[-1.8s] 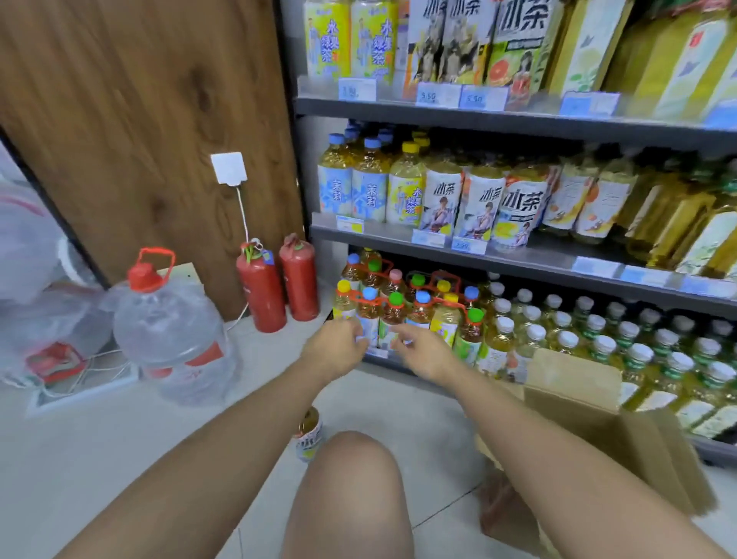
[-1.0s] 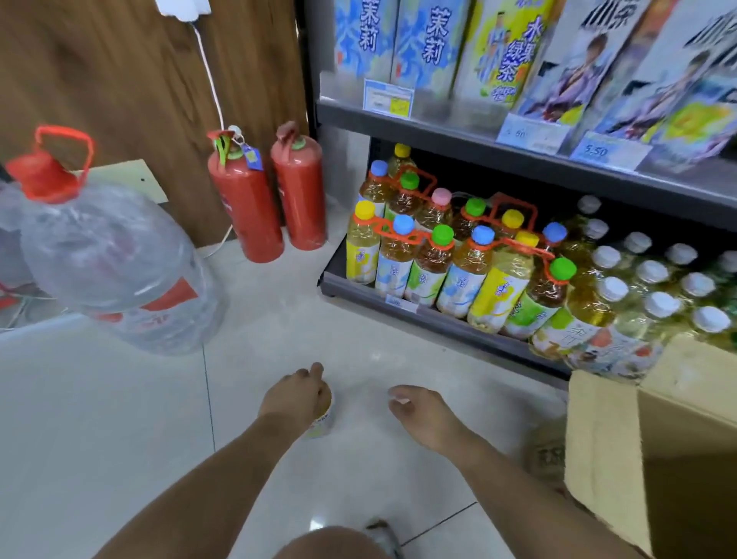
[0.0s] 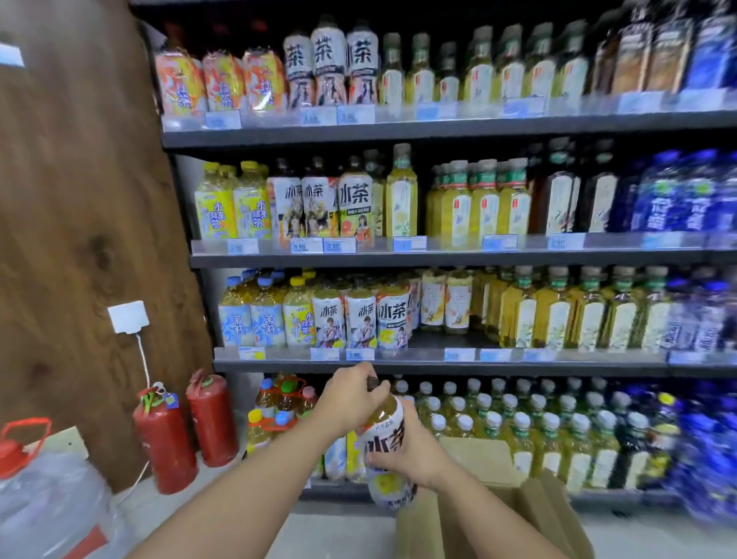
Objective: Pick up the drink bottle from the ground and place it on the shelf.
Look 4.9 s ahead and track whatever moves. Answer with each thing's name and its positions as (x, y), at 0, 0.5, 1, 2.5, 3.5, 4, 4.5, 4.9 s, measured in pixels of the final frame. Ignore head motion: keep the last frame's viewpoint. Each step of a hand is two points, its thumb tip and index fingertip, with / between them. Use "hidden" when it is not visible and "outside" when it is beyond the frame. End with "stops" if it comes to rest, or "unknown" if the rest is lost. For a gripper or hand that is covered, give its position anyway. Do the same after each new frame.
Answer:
black-capped iced tea bottle: (386, 447) (434, 324) (424, 314) hidden hidden hidden (426, 314) (426, 314)
white-capped tea bottle with green fruit label: hidden hidden hidden outside outside outside outside (599, 328)
white-capped tea bottle with orange fruit label: hidden hidden hidden outside outside outside (693, 520) (506, 348)
left hand: (388, 382)/(371, 390) (388, 319)/(388, 321) (398, 335)/(399, 321) outside outside outside outside/(699, 493) (542, 351)/(503, 323)
right hand: (368, 462)/(383, 407) (419, 336)/(438, 301) (411, 316)/(423, 300) outside outside outside outside (573, 335)/(611, 311)

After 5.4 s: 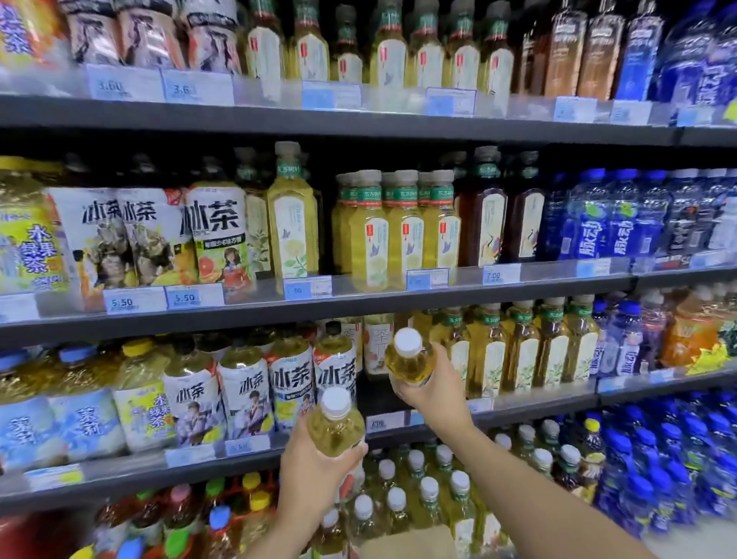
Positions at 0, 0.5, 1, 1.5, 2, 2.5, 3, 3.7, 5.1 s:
white-capped tea bottle with green fruit label: (410, 360) (388, 360) (389, 357) (398, 363) (388, 371) (382, 371) (374, 370) stops
white-capped tea bottle with orange fruit label: (337, 438) (343, 450) (368, 426) (445, 387) (455, 386) (422, 353) (416, 348) (409, 357) hidden
left hand: (368, 447)/(325, 412) (366, 454)/(336, 433) (384, 415)/(367, 396) (410, 336)/(402, 330) (391, 321)/(385, 318) (393, 318)/(383, 302) (383, 324)/(377, 321) (387, 374)/(365, 331) outside
right hand: (388, 376)/(416, 344) (383, 393)/(407, 366) (378, 414)/(368, 411) (435, 420)/(457, 397) (441, 413)/(467, 397) (407, 371)/(442, 353) (399, 354)/(434, 337) (398, 388)/(424, 360) outside

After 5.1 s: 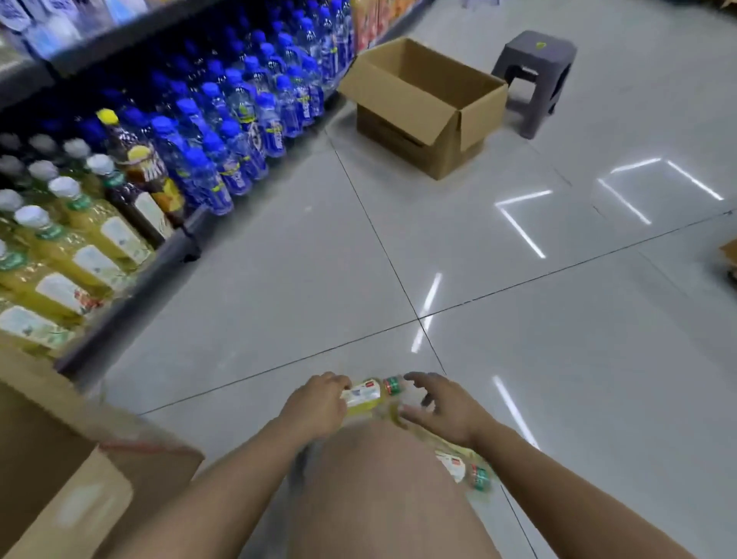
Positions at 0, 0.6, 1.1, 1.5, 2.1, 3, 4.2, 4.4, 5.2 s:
green-collared tea bottle with bird label: (364, 394) (367, 394) (330, 360) (177, 267) hidden hidden hidden hidden hidden
green-collared tea bottle with pagoda label: hidden (398, 402) (361, 362) (242, 298) hidden hidden hidden hidden hidden
left hand: (342, 397)/(351, 384) (354, 415)/(352, 379) (329, 387)/(310, 370) (207, 313)/(167, 297) unknown
right hand: (398, 408)/(403, 377) (394, 417)/(403, 384) (346, 361)/(367, 346) (222, 286)/(260, 265) unknown

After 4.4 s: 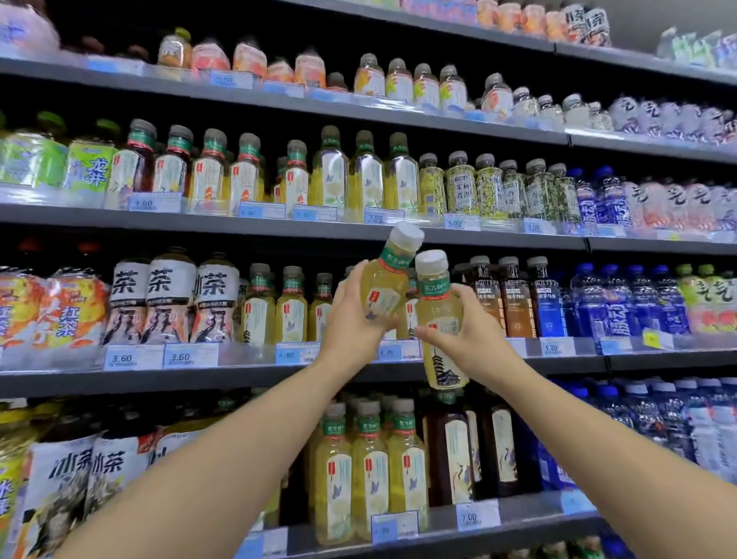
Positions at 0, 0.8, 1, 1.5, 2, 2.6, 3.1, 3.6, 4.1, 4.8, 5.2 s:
green-collared tea bottle with bird label: (382, 288) (354, 305) stops
green-collared tea bottle with pagoda label: (441, 323) (386, 306) (387, 308) stops
left hand: (404, 316)/(372, 260) (373, 320)/(331, 311) (365, 323)/(342, 332) (362, 324)/(341, 306) (591, 554)/(565, 522) unknown
right hand: (412, 330)/(437, 289) (375, 312)/(398, 292) (385, 319)/(396, 309) (399, 327)/(404, 313) outside/(671, 531) unknown

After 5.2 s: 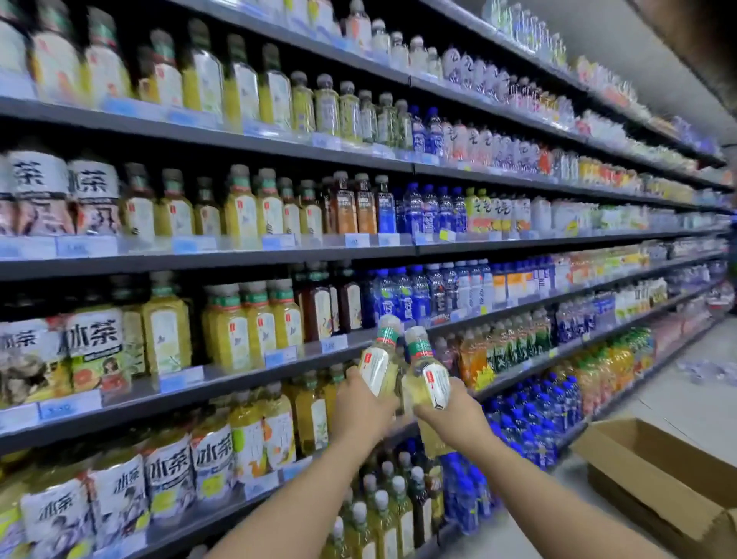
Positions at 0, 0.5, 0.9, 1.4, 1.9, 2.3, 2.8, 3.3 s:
green-collared tea bottle with pagoda label: (377, 364) (301, 234) (298, 199) (300, 193) (302, 196) (317, 212) (302, 199) (298, 212)
green-collared tea bottle with pagoda label: (430, 387) (344, 236) (322, 209) (316, 196) (322, 210) stops
left hand: (396, 398)/(364, 375) (312, 259)/(291, 242) (303, 218)/(286, 206) (307, 207)/(281, 190) (311, 212)/(282, 191) (301, 213)/(294, 212) (295, 243)/(280, 233) (291, 244)/(277, 234)
right hand: (414, 407)/(436, 387) (334, 245)/(349, 234) (310, 212)/(326, 208) (309, 203)/(330, 184) (312, 188)/(310, 207) (303, 190)/(305, 199) (289, 177)/(304, 167) (299, 203)/(300, 197)

